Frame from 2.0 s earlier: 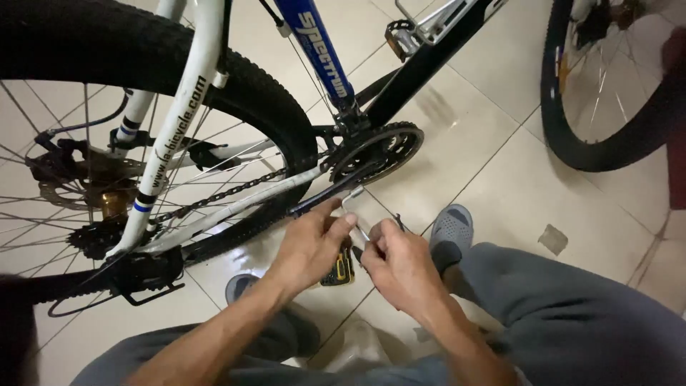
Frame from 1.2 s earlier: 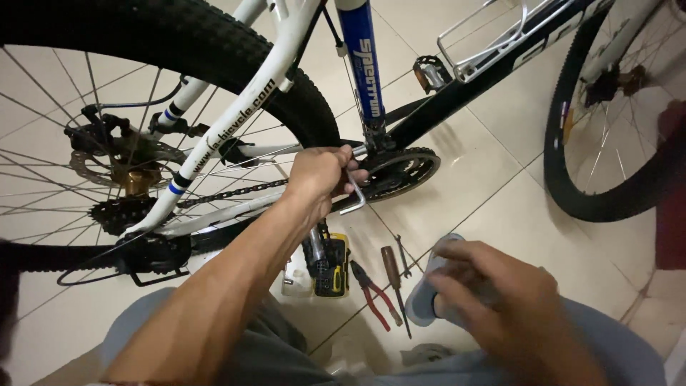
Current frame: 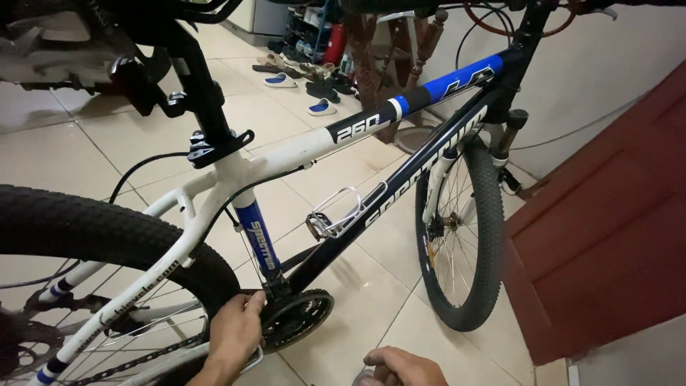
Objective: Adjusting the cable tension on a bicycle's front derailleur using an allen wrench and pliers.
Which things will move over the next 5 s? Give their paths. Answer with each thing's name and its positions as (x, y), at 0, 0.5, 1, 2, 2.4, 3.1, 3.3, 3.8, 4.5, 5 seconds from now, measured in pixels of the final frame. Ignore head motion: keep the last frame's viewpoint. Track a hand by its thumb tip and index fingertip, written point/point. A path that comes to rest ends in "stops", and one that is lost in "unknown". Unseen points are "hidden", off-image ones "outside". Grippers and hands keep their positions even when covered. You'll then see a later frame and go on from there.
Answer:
silver L-shaped allen wrench: (258, 355) (266, 351) (267, 357) (267, 357) (258, 327) (263, 334) (263, 321) (271, 321) (275, 342) (274, 341)
left hand: (259, 291)/(262, 308) (264, 295)/(265, 304) (263, 296)/(266, 310) (262, 294)/(266, 312) (262, 293)/(268, 297) (264, 290)/(268, 307) (264, 293)/(270, 302) (266, 292)/(273, 299) (261, 290)/(273, 306) (259, 291)/(270, 306)
right hand: (360, 381)/(364, 368) outside/(367, 375) outside/(361, 372) outside/(353, 380) outside/(350, 380) outside/(332, 367) (314, 347)/(315, 329) (289, 298)/(287, 286) (272, 291)/(281, 286) (263, 290)/(281, 276)

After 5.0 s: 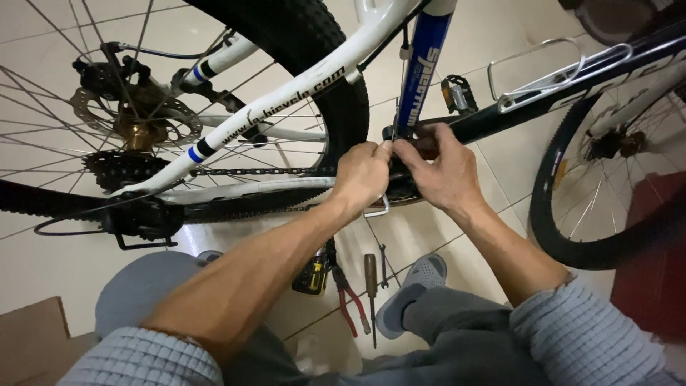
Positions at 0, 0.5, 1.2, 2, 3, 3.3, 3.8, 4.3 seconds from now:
silver L-shaped allen wrench: (385, 199) (382, 197) (384, 191) (377, 201) (380, 193) (381, 183) (377, 201) (377, 182)
left hand: (385, 142)/(388, 163) (391, 140)/(389, 162) (389, 136)/(388, 167) (387, 136)/(383, 164) (389, 134)/(383, 159) (389, 129)/(382, 159) stops
right hand: (396, 143)/(415, 134) (388, 113)/(416, 87) (392, 109)/(403, 77) (390, 108)/(403, 86) (389, 104)/(400, 61) (389, 103)/(407, 89) (388, 102)/(406, 89) (388, 105)/(404, 85)

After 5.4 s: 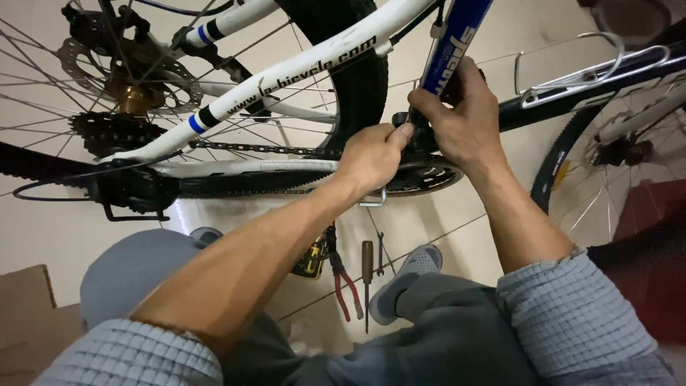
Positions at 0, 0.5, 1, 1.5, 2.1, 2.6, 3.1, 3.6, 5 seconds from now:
silver L-shaped allen wrench: (383, 193) (387, 172) (382, 191) (391, 171) (393, 175) (392, 169) (392, 159) (394, 157) (387, 190)
left hand: (410, 123)/(402, 153) (405, 120)/(407, 151) (400, 131)/(394, 147) (402, 121)/(397, 146) (405, 122)/(397, 148) (401, 119)/(398, 144) (395, 130)/(402, 138) (393, 135)/(399, 139) (395, 130)/(399, 143)
right hand: (415, 94)/(428, 74) (409, 89)/(430, 39) (414, 91)/(431, 64) (407, 85)/(427, 46) (411, 86)/(429, 39) (404, 84)/(425, 51) (406, 85)/(426, 57) (405, 85)/(432, 75) (403, 84)/(428, 73)

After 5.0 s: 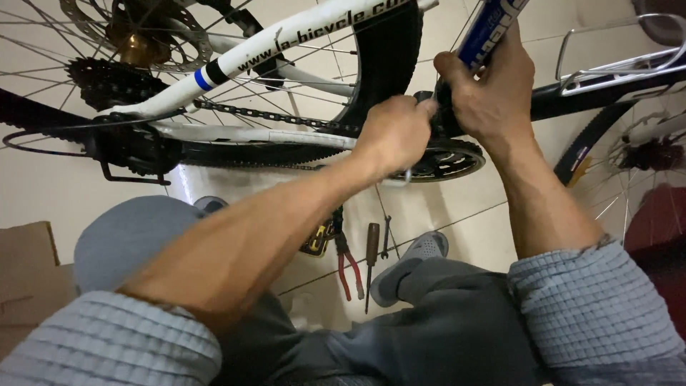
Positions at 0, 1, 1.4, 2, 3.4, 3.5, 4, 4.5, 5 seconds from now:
silver L-shaped allen wrench: (407, 175) (405, 187) (402, 181) (399, 178) (401, 174) (403, 176) (412, 159) (411, 156) (404, 148)
left hand: (424, 111)/(425, 126) (420, 121)/(433, 123) (427, 103)/(416, 132) (427, 106)/(413, 133) (431, 107)/(420, 134) (430, 106)/(419, 135) (431, 101)/(423, 131) (431, 103)/(431, 131) (428, 107)/(429, 123)
right hand: (441, 59)/(471, 48) (443, 60)/(473, 47) (442, 61)/(470, 45) (446, 85)/(475, 35) (447, 75)/(471, 46) (446, 76)/(471, 44) (438, 65)/(474, 54) (443, 73)/(468, 49) (441, 63)/(471, 51)

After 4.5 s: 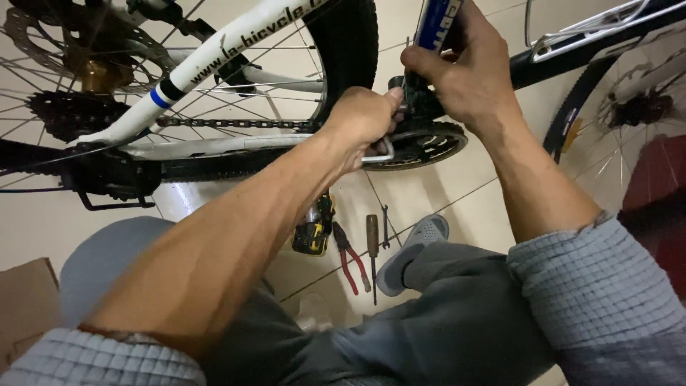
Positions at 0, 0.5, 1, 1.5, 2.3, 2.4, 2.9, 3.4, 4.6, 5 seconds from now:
silver L-shaped allen wrench: (387, 145) (378, 138) (368, 161) (333, 213) (265, 267) hidden hidden hidden hidden hidden
left hand: (399, 88)/(403, 117) (396, 93)/(398, 109) (397, 92)/(386, 120) (388, 159)/(372, 176) (323, 275)/(308, 278) (295, 276)/(282, 263) (276, 249)/(276, 252) (278, 250)/(279, 253) (405, 135)/(386, 130) (406, 133)/(388, 131)
right hand: (403, 56)/(424, 29) (399, 47)/(427, 30) (413, 63)/(438, 25) (412, 100)/(409, 98) (415, 92)/(433, 84) (417, 93)/(435, 88) (420, 90)/(438, 83) (419, 97)/(438, 89) (414, 96)/(435, 90) (419, 105)/(438, 89)

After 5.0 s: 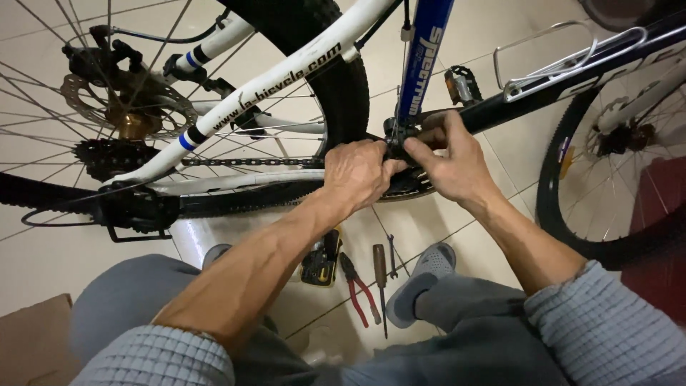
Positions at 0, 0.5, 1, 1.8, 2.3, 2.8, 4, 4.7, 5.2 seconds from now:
left hand: (397, 165)/(382, 164) (400, 163)/(381, 165) (397, 164)/(380, 168) (396, 134)/(391, 128) (390, 136)/(389, 137) (388, 136)/(387, 138) (390, 108)/(388, 110) (337, 310)/(330, 315) (282, 267)/(281, 269)
right hand: (406, 141)/(423, 127) (409, 137)/(423, 127) (406, 130)/(426, 121) (405, 128)/(424, 118) stops

